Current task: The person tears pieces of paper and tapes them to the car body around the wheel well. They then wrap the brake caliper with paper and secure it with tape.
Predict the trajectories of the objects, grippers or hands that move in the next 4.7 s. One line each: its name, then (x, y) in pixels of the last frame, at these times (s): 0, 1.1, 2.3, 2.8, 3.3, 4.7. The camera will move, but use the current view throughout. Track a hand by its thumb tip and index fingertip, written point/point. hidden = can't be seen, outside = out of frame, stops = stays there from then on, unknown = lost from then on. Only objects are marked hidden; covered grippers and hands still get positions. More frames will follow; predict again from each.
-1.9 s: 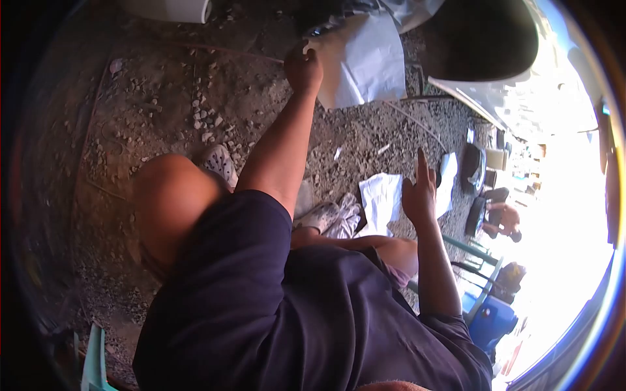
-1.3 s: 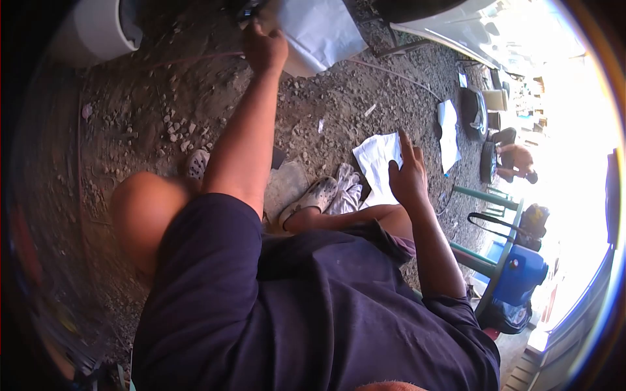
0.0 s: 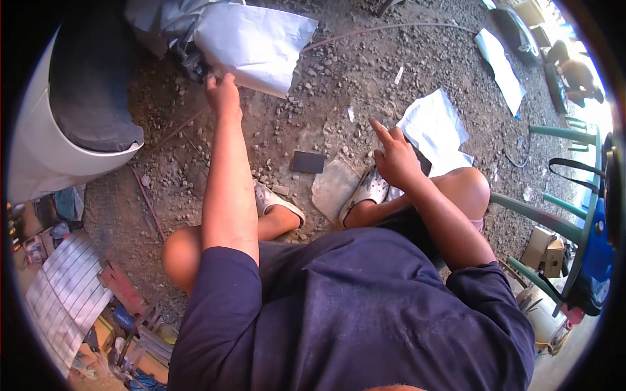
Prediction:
left hand: (234, 73)/(216, 64) (239, 74)/(216, 62) (233, 56)/(200, 45) (233, 55)/(204, 47) (234, 66)/(205, 57) (225, 58)/(202, 48)

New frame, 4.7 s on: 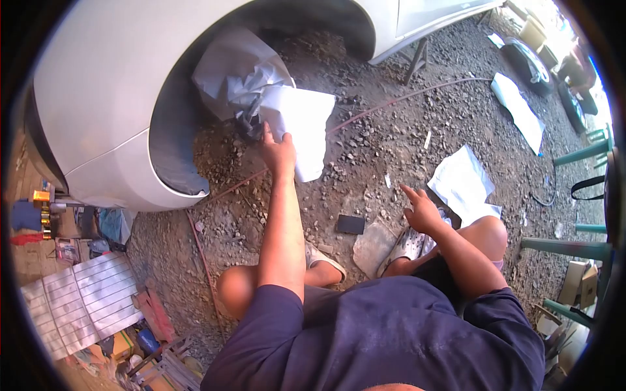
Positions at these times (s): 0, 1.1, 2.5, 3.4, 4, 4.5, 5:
white masking paper sheet: (299, 125) (296, 124) (296, 124) (296, 124) (297, 119) (291, 132) (288, 130)
roll of masking tape: hidden (344, 222) (335, 187) (352, 144) (363, 132) (347, 121) (327, 104)
long strip of masking tape: hidden hidden (313, 193) (324, 139) (347, 132) (336, 122) hidden
left hand: (284, 134)/(264, 122) (326, 213)/(325, 205) (302, 192)/(293, 193) (309, 137)/(304, 138) (356, 112)/(374, 105) (320, 85)/(327, 83) (316, 87)/(320, 79)
right hand: (410, 211)/(403, 185) (348, 248)/(341, 201) (331, 201)/(331, 202) (352, 133)/(346, 134) (351, 133)/(362, 125) (337, 123)/(349, 115) (317, 104)/(332, 96)

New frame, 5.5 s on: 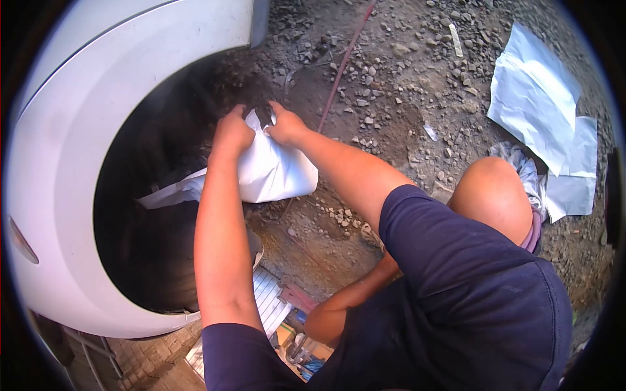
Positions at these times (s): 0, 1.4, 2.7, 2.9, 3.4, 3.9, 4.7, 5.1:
white masking paper sheet: (272, 166) (260, 175) (253, 233) stops
roll of masking tape: (271, 115) (266, 125) (341, 316) (311, 351) (316, 367) (335, 357) (379, 327) (264, 328)
short piece of masking tape: hidden hidden hidden hidden hidden hidden (267, 351) (279, 326)
left hand: (244, 129)/(242, 106) (261, 293)/(238, 272) (289, 345)/(285, 332) (313, 344)/(296, 327) (310, 352)/(303, 348) (311, 343)/(309, 344) (269, 351)/(267, 350) (278, 324)/(277, 323)
right hand: (267, 131)/(273, 100) (258, 144)/(254, 113) (351, 326)/(320, 300) (324, 358)/(289, 341) (318, 373)/(279, 376) (328, 352)/(312, 339) (351, 321)/(338, 296) (279, 334)/(278, 321)

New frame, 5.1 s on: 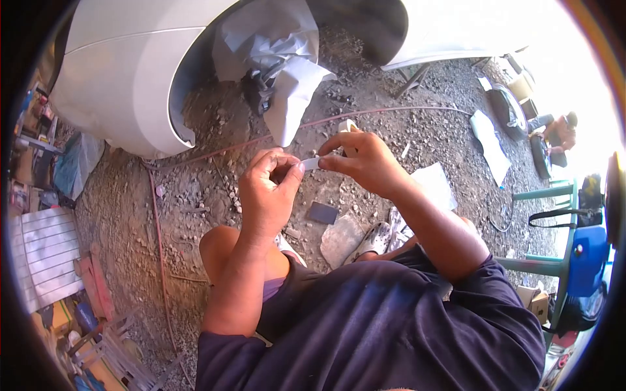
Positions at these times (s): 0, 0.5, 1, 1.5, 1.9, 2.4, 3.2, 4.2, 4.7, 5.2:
roll of masking tape: (348, 132) (312, 44) (302, 49) (306, 52) hidden hidden (308, 147) (330, 142) (339, 141) (323, 136)
short piece of masking tape: (310, 163) (293, 71) hidden hidden hidden hidden hidden hidden hidden hidden
short piece of masking tape: hidden hidden hidden hidden hidden hidden hidden (267, 158) (295, 174) hidden
left hand: (297, 166)/(294, 165) (247, 151)/(212, 127) (258, 158)/(238, 134) (258, 161)/(239, 135) (259, 164)/(239, 139) (262, 162)/(243, 138) (294, 163)/(291, 151) (245, 163)/(241, 158) (283, 172)/(280, 171) (279, 179)/(275, 174)
right hand: (325, 162)/(325, 152) (284, 75)/(283, 72) (275, 76)/(279, 74) (272, 78)/(277, 68) (268, 77)/(274, 58) (279, 72)/(281, 58) (306, 174)/(297, 115) (334, 156)/(334, 154) (316, 176)/(313, 161) (307, 181)/(304, 173)

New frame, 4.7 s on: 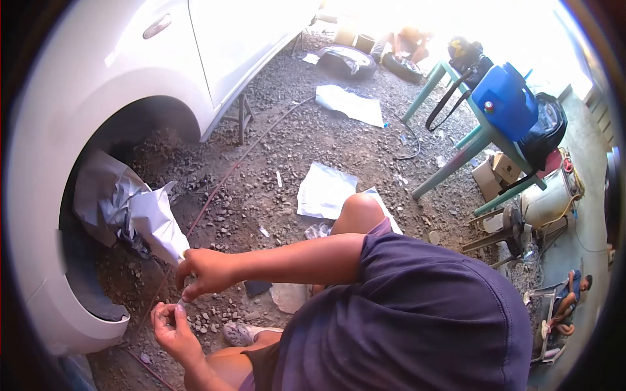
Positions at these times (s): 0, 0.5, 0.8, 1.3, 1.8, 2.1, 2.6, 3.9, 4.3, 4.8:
roll of masking tape: (186, 257) (176, 262) (172, 249) (143, 190) hidden hidden hidden hidden hidden hidden
left hand: (175, 307)/(174, 307) (180, 311)/(174, 310) (181, 307)/(170, 296) (166, 303)/(139, 293) (161, 301)/(137, 292) (161, 309)/(138, 301) (159, 322)/(135, 314) (162, 325)/(138, 316) stops
right hand: (191, 296)/(184, 285) (191, 302)/(187, 297) (188, 282)/(181, 279) (143, 220)/(144, 221) (132, 234)/(132, 228) (133, 234)/(131, 227) (133, 232)/(132, 227) (135, 231)/(128, 226) (134, 235)/(129, 232) (135, 234)/(129, 232)

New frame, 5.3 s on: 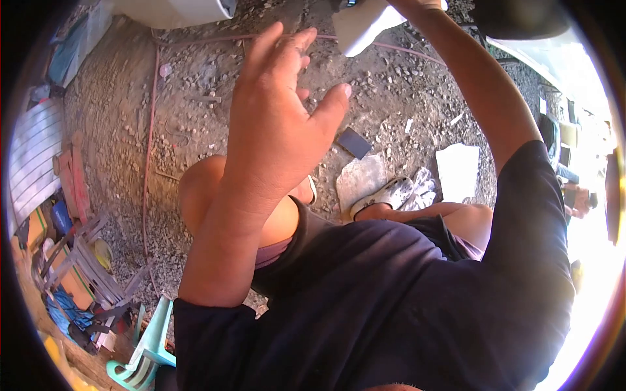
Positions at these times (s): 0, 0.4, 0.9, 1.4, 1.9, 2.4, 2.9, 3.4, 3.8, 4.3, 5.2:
roll of masking tape: hidden hidden hidden hidden (450, 116) (448, 113) (447, 112) (477, 20) outside outside outside
short piece of masking tape: hidden hidden hidden hidden hidden hidden (386, 89) (441, 28) hidden hidden hidden
left hand: (338, 87)/(313, 35) (345, 87)/(319, 36) (349, 90)/(327, 36) (353, 83)/(331, 31) (412, 117)/(417, 82) (399, 132)/(396, 129) (380, 81)/(376, 74) (358, 67)/(329, 23) (355, 70)/(331, 19) (340, 70)/(321, 14) (338, 73)/(320, 20)
right hand: outside outside outside outside (433, 147)/(456, 96) (417, 146)/(416, 133) (447, 99)/(447, 78) (433, 27)/(431, 24) outside outside outside

